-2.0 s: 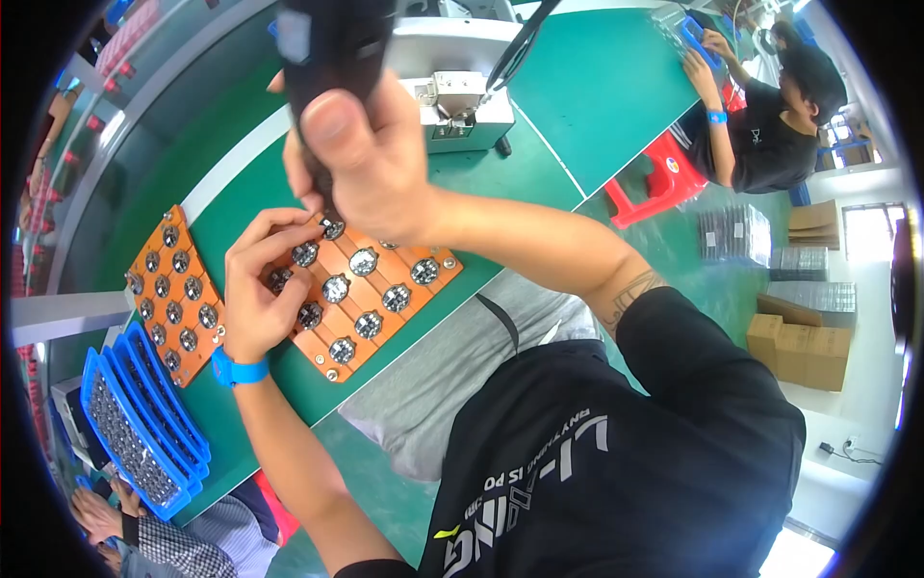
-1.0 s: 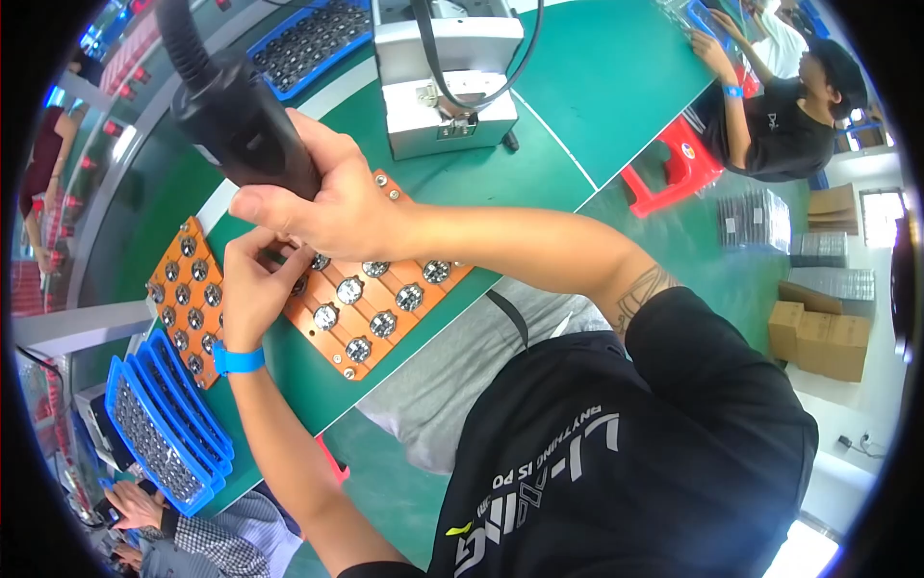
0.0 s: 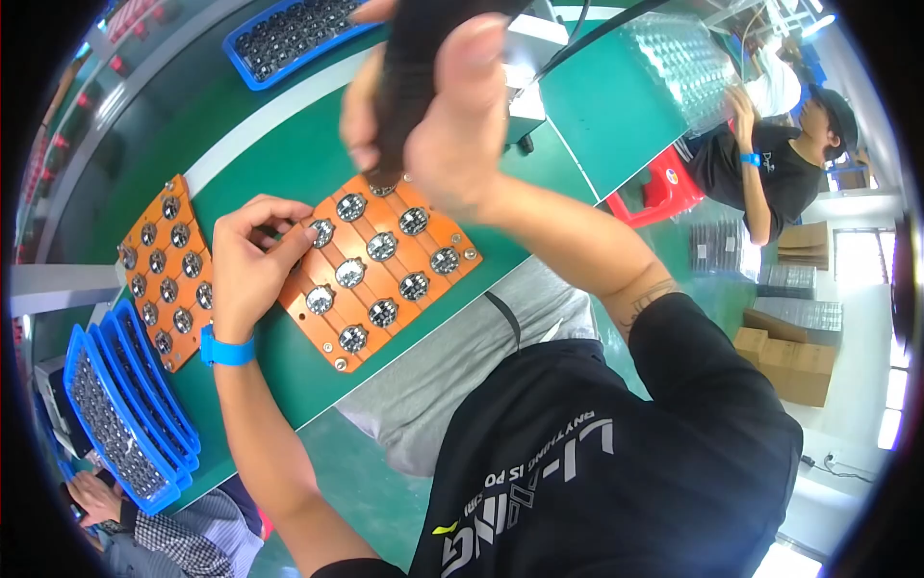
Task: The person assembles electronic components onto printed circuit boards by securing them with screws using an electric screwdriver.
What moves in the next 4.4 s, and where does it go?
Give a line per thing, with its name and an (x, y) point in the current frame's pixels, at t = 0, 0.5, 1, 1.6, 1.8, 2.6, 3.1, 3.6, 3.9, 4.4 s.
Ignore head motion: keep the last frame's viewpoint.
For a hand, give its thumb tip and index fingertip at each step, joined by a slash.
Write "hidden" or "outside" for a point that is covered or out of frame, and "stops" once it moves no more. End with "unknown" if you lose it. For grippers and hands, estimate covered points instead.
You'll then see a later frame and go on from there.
black electric screwdriver: (416, 65) (308, 99) (240, 94) (548, 26) (558, 27) (255, 85) (240, 116) (216, 112) (390, 5) (541, 37)
left hand: (312, 231)/(309, 216) (311, 234)/(305, 225) (312, 229)/(300, 229) (296, 238)/(296, 227) (297, 237)/(298, 226) (305, 238)/(303, 232) (304, 231)/(297, 233) (284, 251)/(282, 239) (280, 258)/(278, 242) (277, 259)/(276, 244)
right hand: (435, 57)/(365, 30) (256, 168)/(245, 104) (209, 156)/(228, 132) outside outside (199, 141)/(218, 103) (203, 172)/(208, 135) (184, 192)/(192, 134) outside outside

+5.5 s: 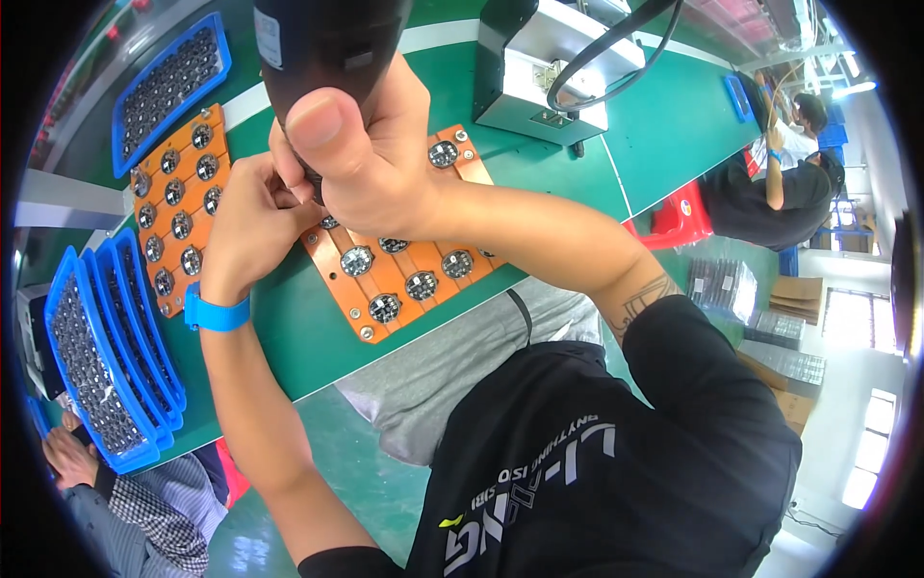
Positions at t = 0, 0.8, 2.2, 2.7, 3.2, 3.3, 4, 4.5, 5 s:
black electric screwdriver: (329, 58) (524, 4) (307, 54) (269, 59) (634, 61) (627, 67) (629, 68) (536, 63) (629, 26)
orange fixture plate with round circuit boards: (401, 236) (401, 236) (401, 236) (401, 236) (399, 237) (398, 236) (419, 123) outside outside
left hand: (320, 205)/(312, 188) (312, 218)/(316, 192) (313, 215)/(315, 183) (309, 219)/(305, 192) (285, 228)/(283, 217) (283, 227)/(281, 217) (379, 167)/(348, 64) (259, 82)/(259, 16) (427, 173)/(425, 156)
right hand: (257, 133)/(268, 70) outside (251, 94)/(248, 71) (228, 123)/(231, 60) (640, 73)/(551, 21) (669, 77)/(554, 22) (652, 92)/(559, 32) (530, 101)/(503, 60) (660, 50)/(578, 4)

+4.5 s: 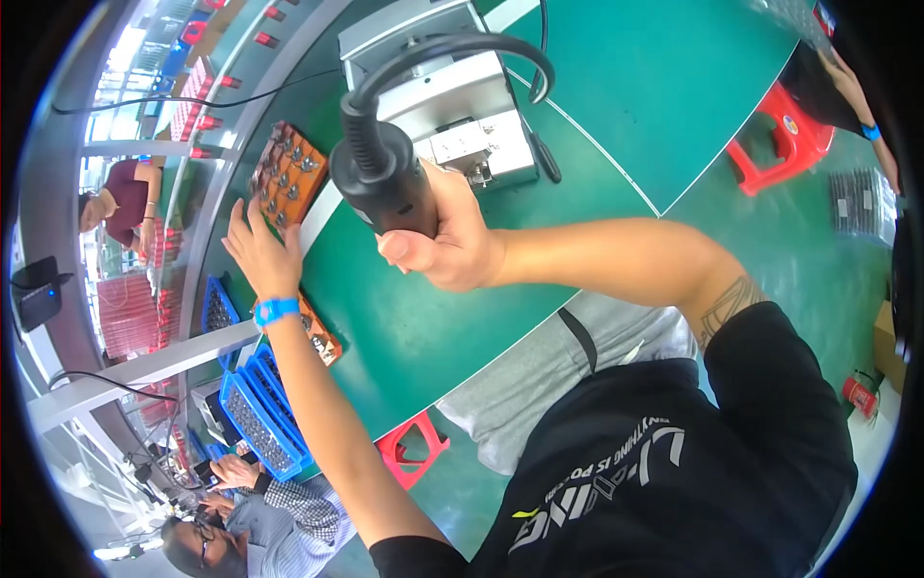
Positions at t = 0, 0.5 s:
black electric screwdriver: (387, 181) (390, 95)
left hand: (297, 227)/(260, 196) (420, 264)/(411, 252)
right hand: (376, 249)/(367, 197) (387, 136)/(352, 116)

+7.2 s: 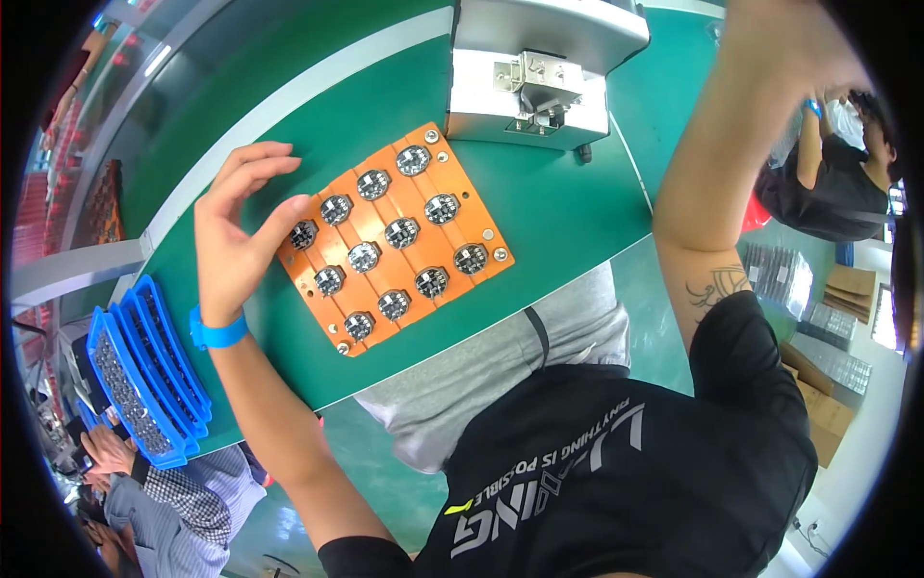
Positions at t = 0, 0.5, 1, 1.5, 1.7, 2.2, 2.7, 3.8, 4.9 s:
black electric screwdriver: hidden hidden hidden hidden hidden (629, 28) (592, 55) (637, 156) (654, 140)
left hand: (300, 205)/(296, 165) (312, 215)/(311, 164) (312, 232)/(312, 156) (361, 249)/(352, 186) (382, 326)/(406, 290) (389, 300)/(410, 249) (408, 308)/(434, 262) (416, 309)/(443, 266) (417, 308)/(451, 262)

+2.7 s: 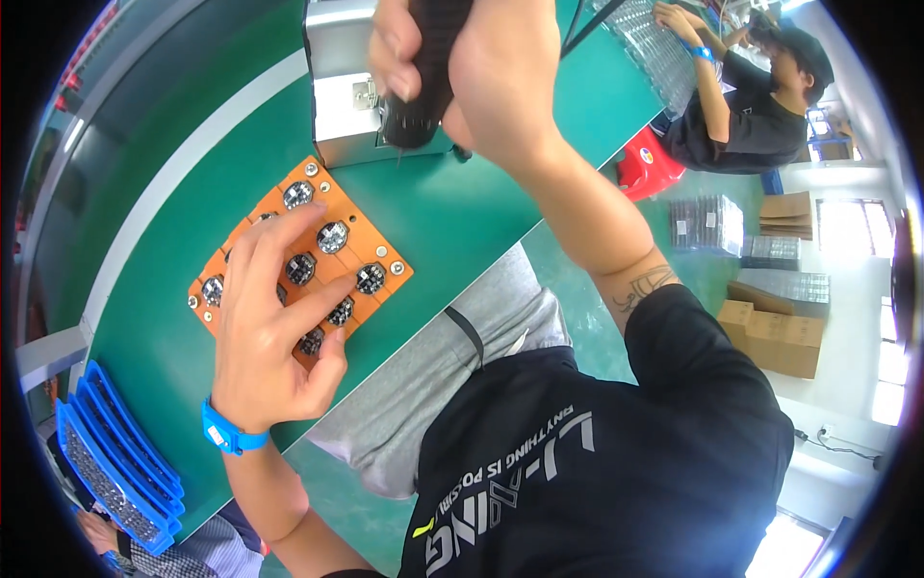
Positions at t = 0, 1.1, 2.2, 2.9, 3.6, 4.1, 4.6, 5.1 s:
black electric screwdriver: (430, 51) (462, 128) (480, 108) (561, 103) (638, 173) (619, 178) (647, 157) outside
left hand: (323, 339)/(336, 290) (333, 340)/(348, 293) (333, 339)/(355, 286) (347, 307)/(364, 281) (343, 270)/(364, 258) (350, 287)/(371, 256) outside (216, 256)/(215, 244)
right hand: outside (496, 178)/(336, 90) (468, 138)/(357, 83) (678, 119)/(448, 55) (694, 206)/(579, 138) (662, 194)/(554, 147) (699, 194)/(563, 119) outside

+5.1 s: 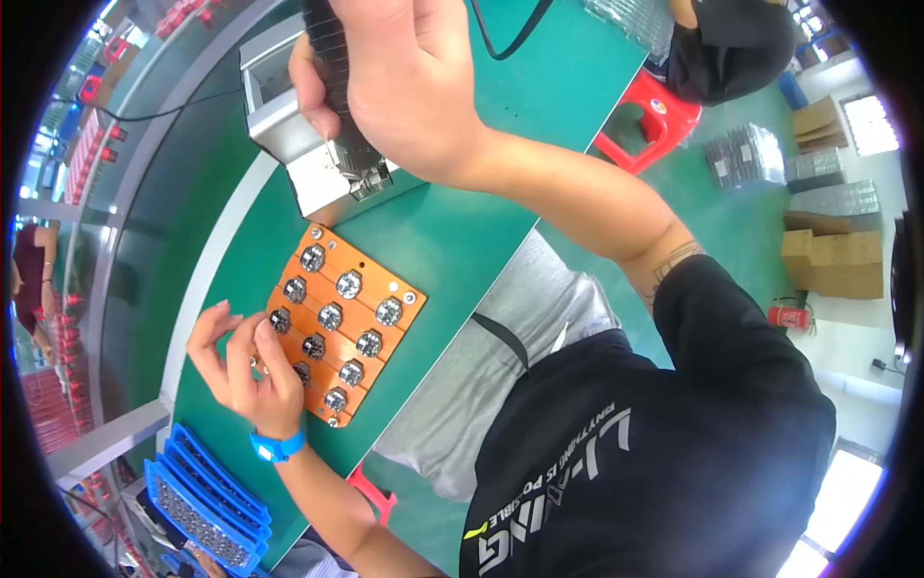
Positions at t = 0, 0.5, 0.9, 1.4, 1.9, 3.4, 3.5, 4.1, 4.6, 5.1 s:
black electric screwdriver: (335, 65) (324, 121) (381, 185) (381, 219) (315, 217) (334, 222) (332, 223) (327, 217) (340, 111) (335, 166)
left hand: (259, 323)/(256, 314) (346, 349)/(331, 320) (385, 368)/(362, 331) (402, 369)/(378, 325) (403, 369)/(382, 322) (396, 369)/(372, 334) (396, 369)/(372, 333) (332, 355)/(331, 339) (371, 385)/(353, 357) (379, 389)/(359, 350)
right hand: outside/(316, 2) outside/(281, 45) (412, 58)/(312, 126) (369, 275)/(307, 202) (298, 278)/(278, 230) (333, 257)/(295, 222) (346, 270)/(298, 220) (312, 299)/(285, 244) outside outside/(276, 62)

